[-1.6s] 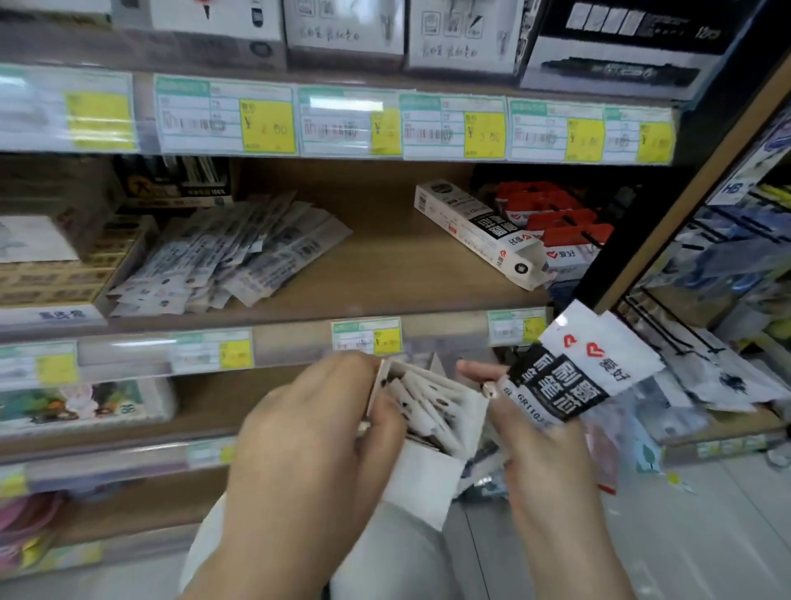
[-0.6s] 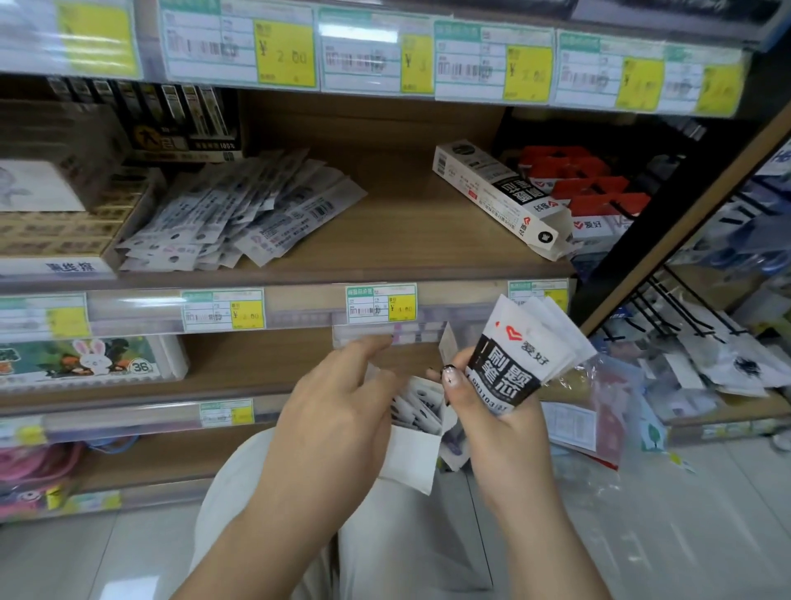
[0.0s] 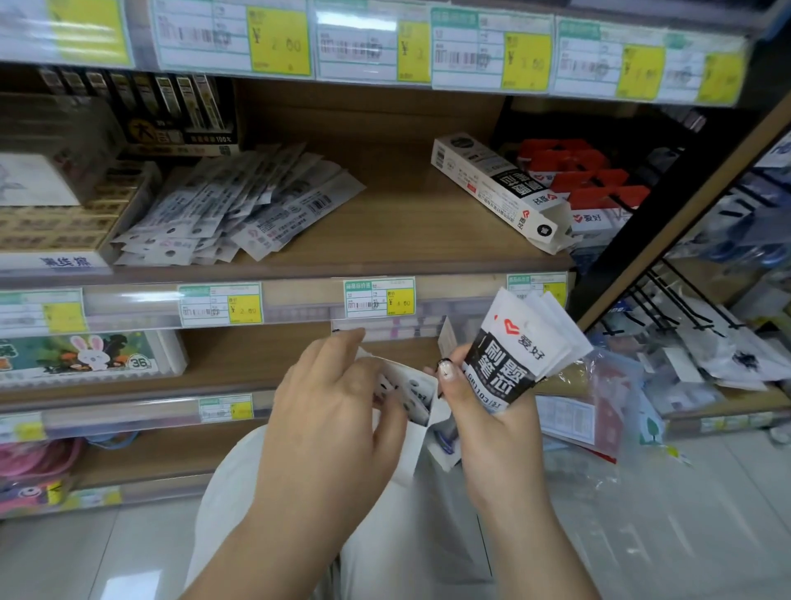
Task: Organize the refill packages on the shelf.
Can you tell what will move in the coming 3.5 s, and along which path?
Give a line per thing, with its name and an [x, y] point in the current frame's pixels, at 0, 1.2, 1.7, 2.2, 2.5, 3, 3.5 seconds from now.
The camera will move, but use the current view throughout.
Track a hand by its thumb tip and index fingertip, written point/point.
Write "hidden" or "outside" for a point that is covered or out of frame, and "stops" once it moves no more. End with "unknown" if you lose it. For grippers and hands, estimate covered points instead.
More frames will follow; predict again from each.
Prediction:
open white refill box: [404, 408] [405, 402] [411, 395] [431, 418] [413, 402] [413, 389] [405, 392]
bunch of pen refill packets: [502, 369] [492, 366] [537, 335] [553, 320] [556, 308] [495, 333] [451, 350]
left hand: [386, 389]/[381, 388] [392, 389]/[406, 383] [403, 373]/[403, 404] [417, 393]/[438, 388] [438, 402]/[447, 399] [431, 397]/[424, 396] [422, 386]/[415, 382]
right hand: [436, 365]/[437, 370] [434, 371]/[436, 371] [479, 308]/[487, 311] [549, 263]/[523, 280] [510, 271]/[513, 287] [420, 338]/[421, 341] [411, 383]/[410, 323]

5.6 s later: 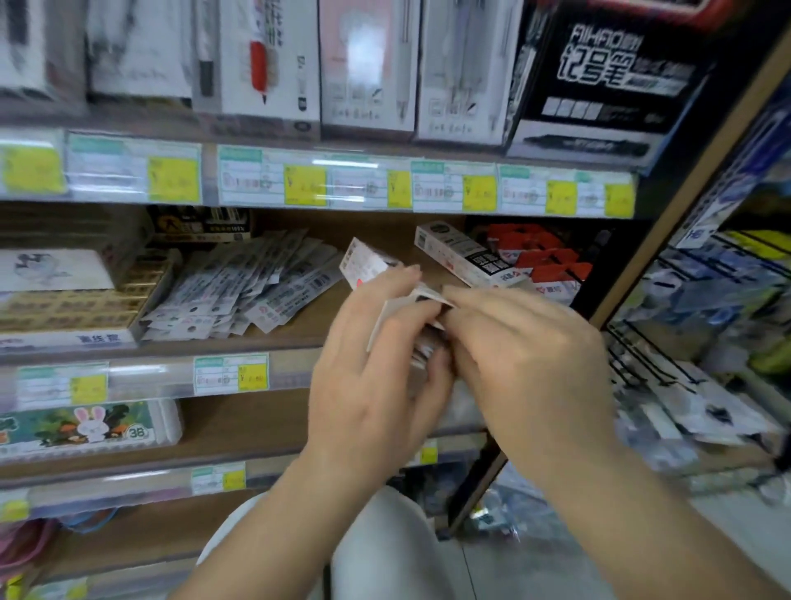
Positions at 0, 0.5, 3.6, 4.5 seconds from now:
fanned bunch of pen refill packets: hidden hidden [354, 447] [354, 417]
left hand: [434, 330]/[433, 300] [360, 340]/[361, 310] [387, 358]/[391, 323] [338, 390]/[376, 401]
right hand: [458, 317]/[446, 318] [419, 329]/[413, 323] [324, 481]/[317, 460] [361, 426]/[361, 446]

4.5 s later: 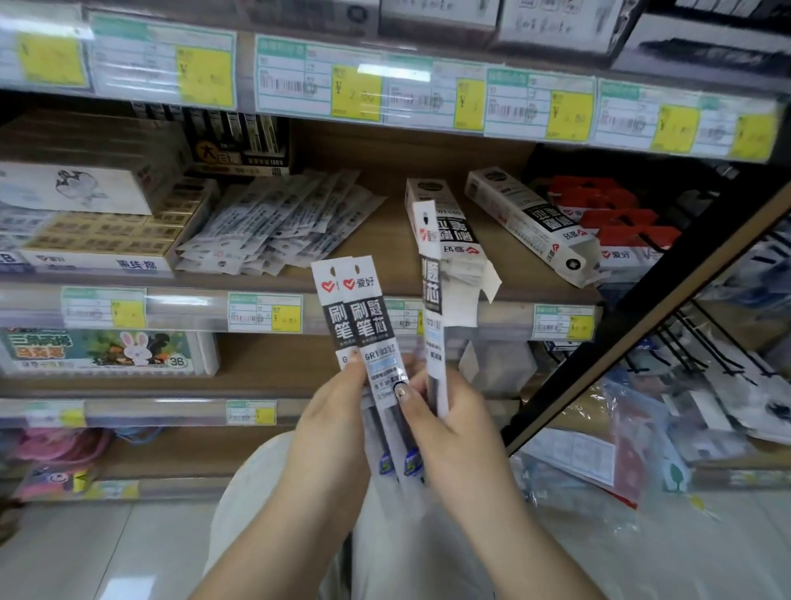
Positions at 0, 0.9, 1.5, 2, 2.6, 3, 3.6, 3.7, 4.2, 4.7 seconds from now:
fanned bunch of pen refill packets: [389, 371] [382, 335] [436, 297] [456, 299] [461, 304] [469, 292] [442, 296] [436, 303] [408, 363] [414, 350]
pair of pen refill packets: hidden hidden hidden hidden [320, 189] [319, 177] [256, 353] [276, 367] [356, 369] [381, 351]
left hand: [374, 341]/[414, 357] [381, 327]/[421, 328] [340, 227]/[325, 210] [299, 228]/[304, 227] [327, 200]/[309, 199] [280, 184]/[263, 206] [259, 271]/[250, 288] [299, 277]/[270, 308] [364, 253]/[369, 277] [426, 326]/[425, 320]
right hand: [395, 381]/[395, 401] [384, 373]/[368, 357] [426, 315]/[411, 319] [449, 320]/[431, 323] [454, 324]/[436, 320] [458, 321]/[442, 319] [448, 339]/[411, 326] [432, 341]/[408, 332] [408, 415]/[362, 402] [412, 398]/[379, 371]

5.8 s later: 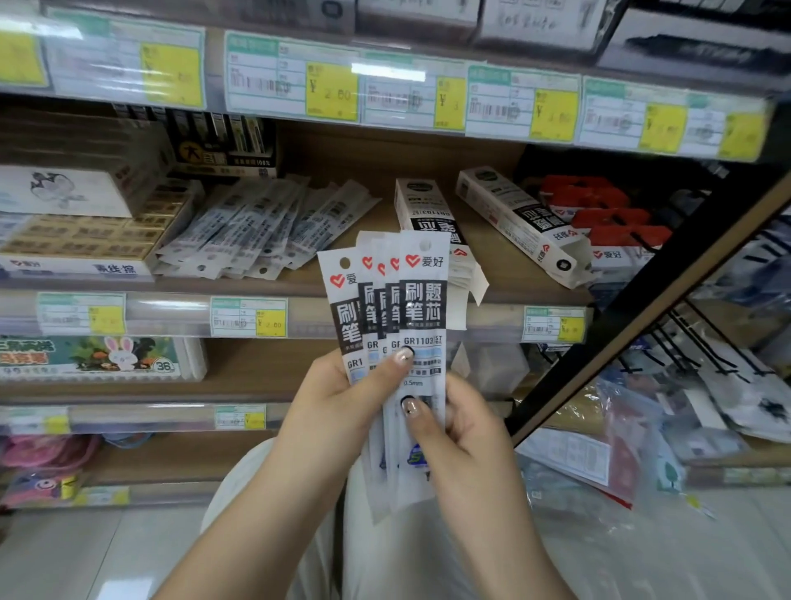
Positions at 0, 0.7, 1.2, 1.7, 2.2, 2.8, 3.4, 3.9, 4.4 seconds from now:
open white refill box: [430, 220] [430, 220] [430, 220] [430, 220] [430, 220] [430, 220] [448, 236] [426, 226] [397, 361]
fanned bunch of pen refill packets: [398, 365] [426, 362] [468, 429] [489, 421] [479, 401] [467, 383] [562, 344] [569, 362] [567, 367]
pair of pen refill packets: [368, 365] [396, 354] [434, 414] [448, 405] [431, 379] [421, 379] [536, 322] [546, 335] [540, 344]
left hand: [415, 348]/[431, 343] [442, 349]/[460, 337] [481, 406]/[508, 397] [492, 411]/[517, 389] [482, 400]/[500, 369] [468, 362]/[423, 379] [434, 267]/[417, 249] [371, 211]/[356, 250] [322, 287]/[324, 337]
right hand: [403, 398]/[388, 365] [455, 367]/[455, 359] [463, 370]/[439, 347] [466, 390]/[474, 331] [516, 362]/[487, 300] [473, 354]/[462, 310] [534, 310]/[551, 287] [565, 330]/[578, 303] [564, 339]/[572, 325]

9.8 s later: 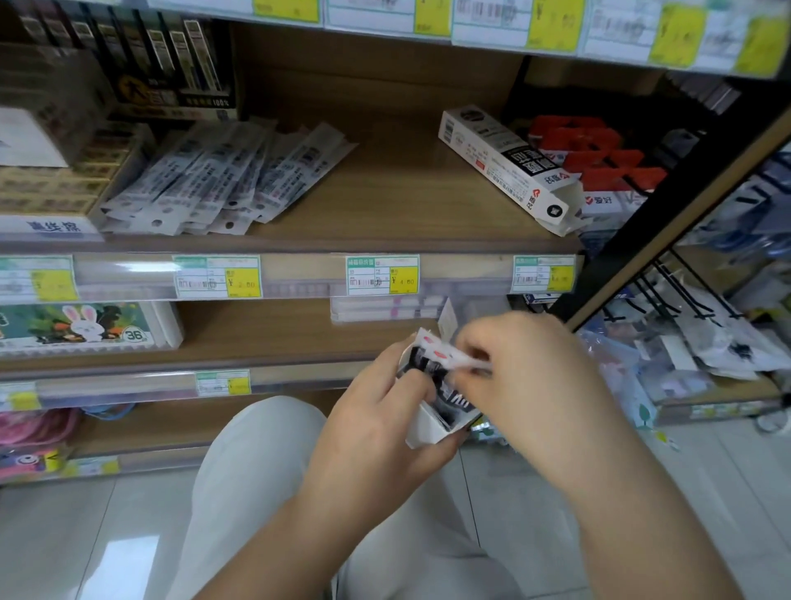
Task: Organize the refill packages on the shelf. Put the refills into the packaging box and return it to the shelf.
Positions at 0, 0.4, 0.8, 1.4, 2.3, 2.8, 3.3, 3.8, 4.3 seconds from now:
open white refill box: [433, 406] [439, 412] [433, 409] [440, 408] [489, 206] [395, 180] [391, 170] stops
single pen refill packet: hidden hidden hidden hidden hidden hidden hidden [264, 139] [277, 107]
left hand: [460, 415]/[425, 399] [459, 425]/[431, 404] [452, 418]/[428, 399] [462, 426]/[439, 401] [518, 241]/[542, 183] [361, 242]/[400, 213] [300, 186]/[280, 150] [286, 189]/[280, 177] [236, 139]/[242, 124]
right hand: [449, 355]/[452, 365] [441, 338]/[434, 333] [444, 358]/[432, 360] [450, 364]/[445, 375] [579, 196]/[561, 197] [514, 226]/[497, 222] [474, 230]/[458, 225] [468, 219]/[451, 212] [487, 227]/[470, 220]

